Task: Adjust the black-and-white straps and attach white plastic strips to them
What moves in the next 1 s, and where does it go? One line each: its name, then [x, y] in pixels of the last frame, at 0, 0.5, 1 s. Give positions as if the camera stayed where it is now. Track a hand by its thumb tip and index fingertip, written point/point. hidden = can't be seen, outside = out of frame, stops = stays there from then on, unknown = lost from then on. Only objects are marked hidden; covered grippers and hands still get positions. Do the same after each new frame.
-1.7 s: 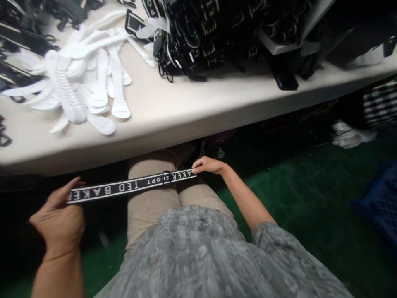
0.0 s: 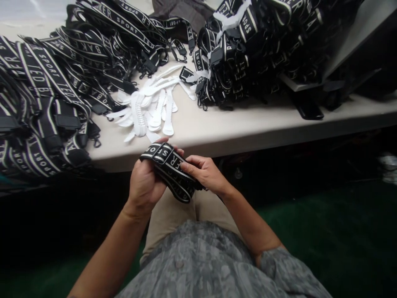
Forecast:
black-and-white lettered strap: [171, 168] [167, 174] [164, 162]
left hand: [161, 146]/[166, 140] [158, 155]/[165, 149] [151, 152]/[162, 144]
right hand: [179, 165]/[180, 171] [173, 180]/[173, 182] [176, 173]/[167, 175]

